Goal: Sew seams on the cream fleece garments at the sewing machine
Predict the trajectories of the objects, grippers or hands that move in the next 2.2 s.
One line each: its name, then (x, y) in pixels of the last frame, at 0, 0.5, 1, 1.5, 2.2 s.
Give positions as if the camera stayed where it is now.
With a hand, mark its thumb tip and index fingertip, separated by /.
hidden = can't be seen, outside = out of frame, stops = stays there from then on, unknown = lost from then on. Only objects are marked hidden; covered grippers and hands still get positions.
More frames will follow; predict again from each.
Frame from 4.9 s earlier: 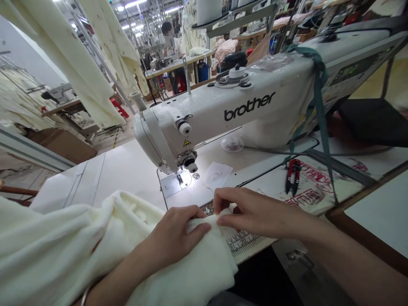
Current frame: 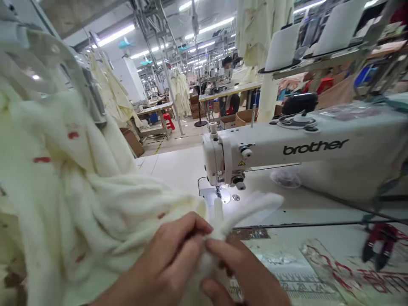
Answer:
cream fleece garment: (108, 212) (94, 235) (89, 218) (115, 224) (133, 224)
left hand: (201, 228)/(206, 236) (136, 224)/(135, 209) (199, 242)/(190, 224) (190, 237)/(198, 234) (240, 255)/(240, 258)

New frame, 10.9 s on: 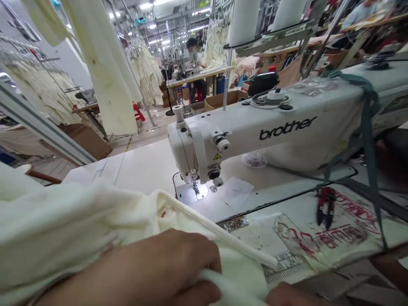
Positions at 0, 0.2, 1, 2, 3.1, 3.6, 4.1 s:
cream fleece garment: (108, 225) (122, 240) (134, 243) (133, 241) (118, 227) (112, 231) (112, 233)
left hand: (210, 287)/(214, 277) (195, 239)/(188, 247) (230, 245)/(224, 237) (224, 229)/(218, 234) (191, 192)/(182, 191) (191, 190)/(190, 190) (191, 189)/(191, 189)

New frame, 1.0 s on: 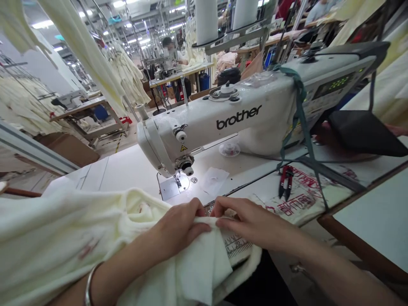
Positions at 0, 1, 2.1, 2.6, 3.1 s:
cream fleece garment: (115, 238) (113, 236) (101, 227) (96, 232) (95, 234)
left hand: (206, 227)/(201, 221) (198, 213)/(195, 219) (174, 187)/(164, 186) (173, 184)/(172, 185) (174, 184)/(174, 184)
right hand: (221, 222)/(221, 223) (209, 216)/(208, 216) unknown

